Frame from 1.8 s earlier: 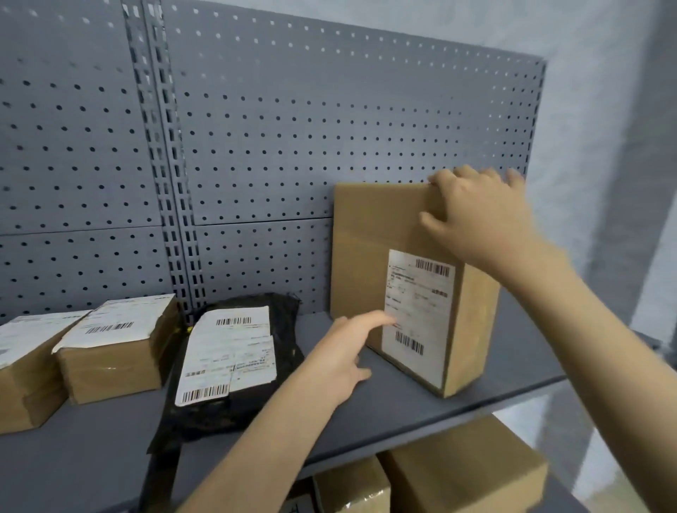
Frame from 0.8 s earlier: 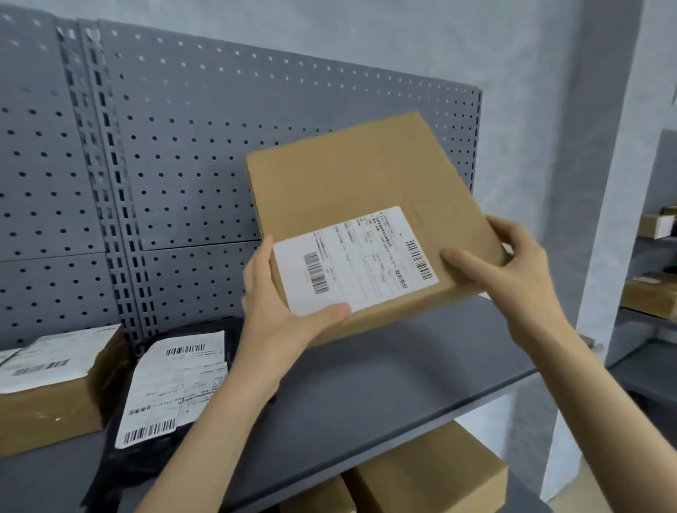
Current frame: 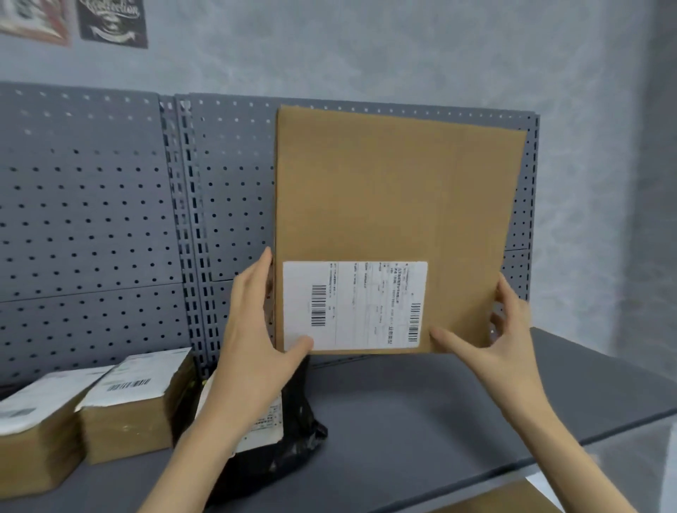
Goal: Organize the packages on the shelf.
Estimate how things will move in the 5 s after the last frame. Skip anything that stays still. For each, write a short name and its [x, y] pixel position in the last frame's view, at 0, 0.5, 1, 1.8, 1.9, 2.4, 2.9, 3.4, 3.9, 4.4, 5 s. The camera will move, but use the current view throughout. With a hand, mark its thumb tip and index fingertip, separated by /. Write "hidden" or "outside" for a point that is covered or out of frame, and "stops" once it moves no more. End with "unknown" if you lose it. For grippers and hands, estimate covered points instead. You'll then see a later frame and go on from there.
large flat cardboard box with shipping label: [394, 233] [397, 246] [367, 277] [387, 267] [380, 270] [364, 308] [415, 327] [413, 384] [421, 389] stops
left hand: [315, 337]/[278, 243] [302, 328]/[276, 296] [271, 269]/[259, 234] [264, 243]/[297, 253] [273, 253]/[294, 259] [272, 307]/[285, 303] [352, 358]/[322, 314] [362, 447]/[328, 352] [351, 451]/[284, 348] outside unknown
right hand: [431, 331]/[485, 266] [418, 328]/[462, 283] [470, 279]/[475, 261] [489, 204]/[473, 233] [467, 223]/[463, 221] [426, 323]/[454, 262] [496, 321]/[493, 277] [464, 419]/[492, 323] [470, 418]/[521, 322] outside/[338, 467] unknown

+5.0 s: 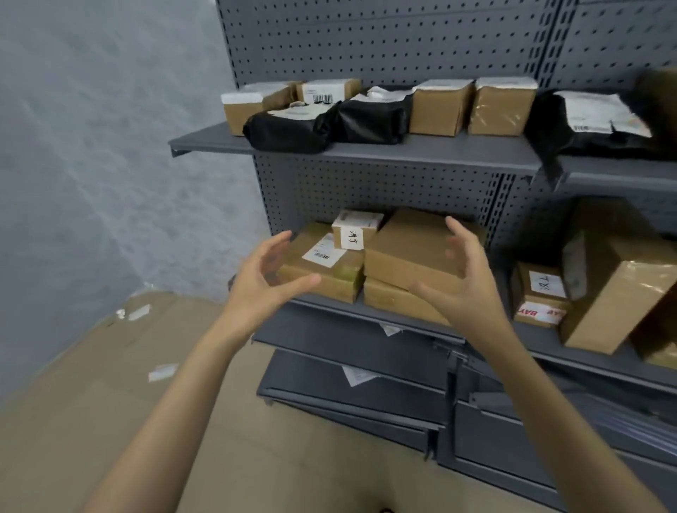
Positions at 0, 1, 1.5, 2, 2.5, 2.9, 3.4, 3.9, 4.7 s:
small cardboard box with white labels: [357, 230] [350, 217] [346, 219] [342, 207] [332, 221] [347, 217] [346, 214] [342, 205] [338, 212]
left hand: [322, 277]/[298, 229] [341, 220]/[328, 215] [344, 220]/[336, 221] [332, 230]/[321, 214] [323, 244]/[317, 234] [318, 234]/[327, 237] [325, 222]/[324, 217] [314, 226]/[319, 222] [313, 239]/[317, 225]
right hand: [406, 280]/[442, 216] [348, 229]/[374, 209] [347, 220]/[375, 212] [337, 233]/[365, 221] [343, 246]/[362, 219] [357, 239]/[377, 216] [367, 244]/[384, 234] [369, 229]/[378, 220] [364, 231]/[379, 226]

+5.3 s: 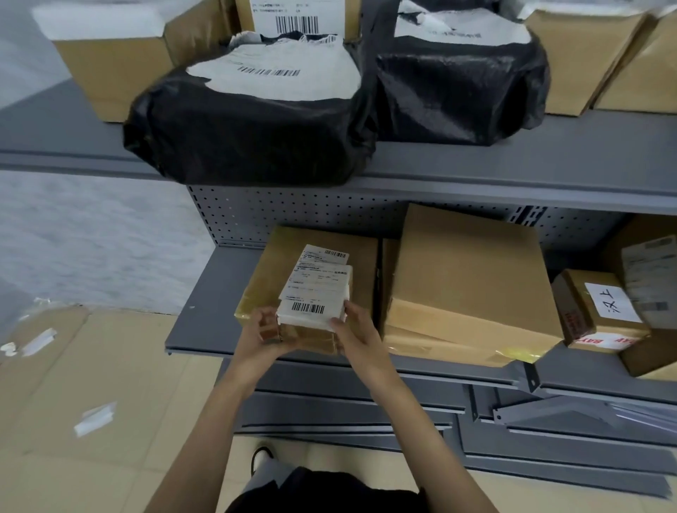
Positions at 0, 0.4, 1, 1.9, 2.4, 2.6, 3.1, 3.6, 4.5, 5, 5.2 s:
small cardboard box with white labels: [314, 301] [277, 273] [231, 249] [225, 267] stops
cardboard box with yellow tape and shipping label: [309, 283] [309, 283] [309, 283] [305, 287] [300, 295] [299, 303] [303, 330] [311, 315] [305, 318] [326, 305] [326, 296]
left hand: [304, 343]/[285, 312] [277, 295]/[255, 289] [214, 247]/[205, 259] [282, 319]/[247, 283] [263, 346]/[241, 300] [255, 370]/[231, 293] [258, 402]/[225, 321] [239, 350]/[233, 312] [215, 405]/[212, 347] [203, 368]/[206, 308] [215, 352]/[213, 318]
right hand: [330, 319]/[336, 298] [285, 300]/[299, 271] [273, 285]/[292, 266] [322, 319]/[373, 293] [325, 343]/[386, 301] [328, 351]/[380, 312] [329, 372]/[372, 324] [375, 317]/[384, 277] [368, 379]/[390, 342] [381, 350]/[403, 326] [394, 336]/[417, 301]

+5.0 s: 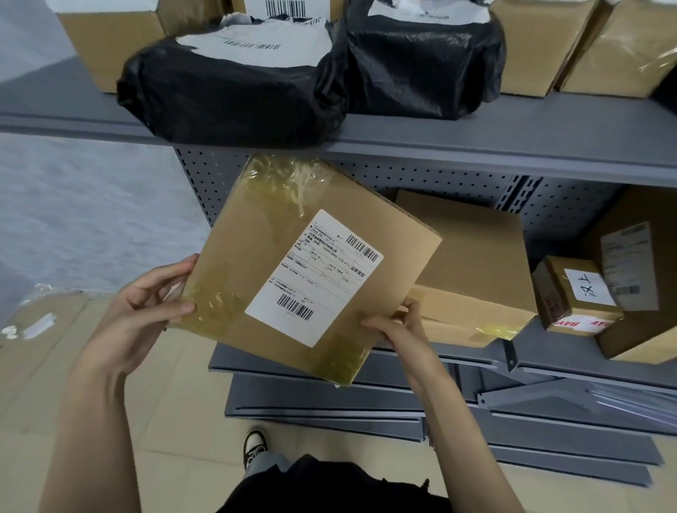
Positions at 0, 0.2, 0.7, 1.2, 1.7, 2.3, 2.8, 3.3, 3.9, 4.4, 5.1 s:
cardboard box with yellow tape and shipping label: [307, 270] [308, 264] [283, 282] [284, 243] [286, 279] [296, 268] stops
yellow-taped cardboard box with handwritten note: [474, 264] [474, 264] [474, 264] [474, 264] [474, 264] [474, 264] [474, 264] [453, 272] [431, 265] [356, 273] [333, 302]
left hand: [190, 320]/[195, 270] [204, 314]/[203, 283] [188, 277]/[201, 281] [175, 187]/[200, 223] [203, 272]/[219, 274] [229, 304]/[241, 280] [366, 248]/[354, 229] [407, 275]/[380, 289] [403, 259]/[382, 268] [329, 285]/[294, 271] [283, 352]/[266, 309]
right hand: [361, 318]/[383, 298] [372, 304]/[396, 274] [355, 254]/[370, 234] [369, 195]/[377, 209] [326, 277]/[362, 273] [320, 300]/[356, 288] [443, 250]/[467, 239] [417, 313]/[458, 266] [372, 316]/[407, 244] [397, 275]/[468, 266] [365, 341]/[407, 335]

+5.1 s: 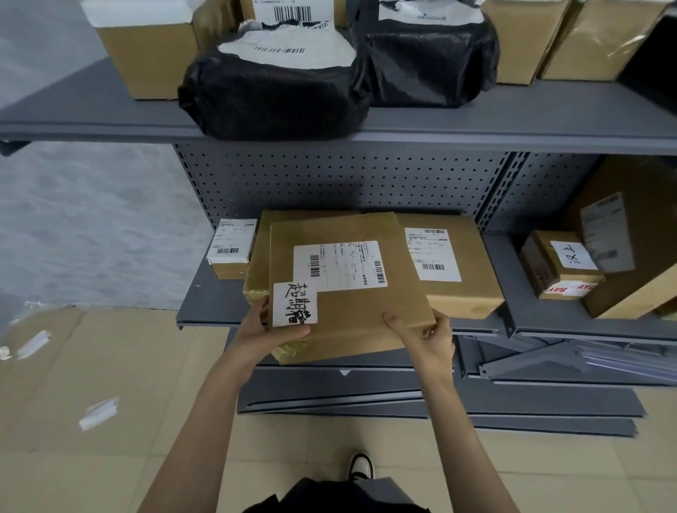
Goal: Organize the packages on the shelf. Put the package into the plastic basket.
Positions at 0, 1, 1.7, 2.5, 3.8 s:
yellow-taped cardboard box with handwritten note: [347, 286] [327, 299] outside hidden hidden
left hand: [310, 331]/[287, 296] [288, 372]/[261, 324] outside unknown
right hand: [386, 314]/[419, 309] [386, 335]/[415, 289] outside unknown

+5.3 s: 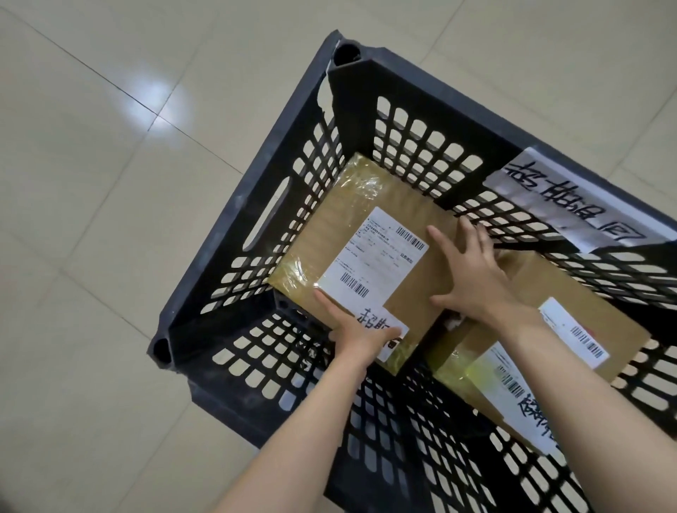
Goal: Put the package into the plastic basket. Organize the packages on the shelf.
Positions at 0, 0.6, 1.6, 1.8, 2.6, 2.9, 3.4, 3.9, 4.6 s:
yellow-taped cardboard box with handwritten note: [365, 262] [366, 284] hidden hidden hidden hidden hidden hidden hidden
left hand: [399, 333]/[315, 292] [391, 297]/[318, 226] unknown
right hand: [431, 299]/[433, 222] [412, 311]/[429, 195] unknown

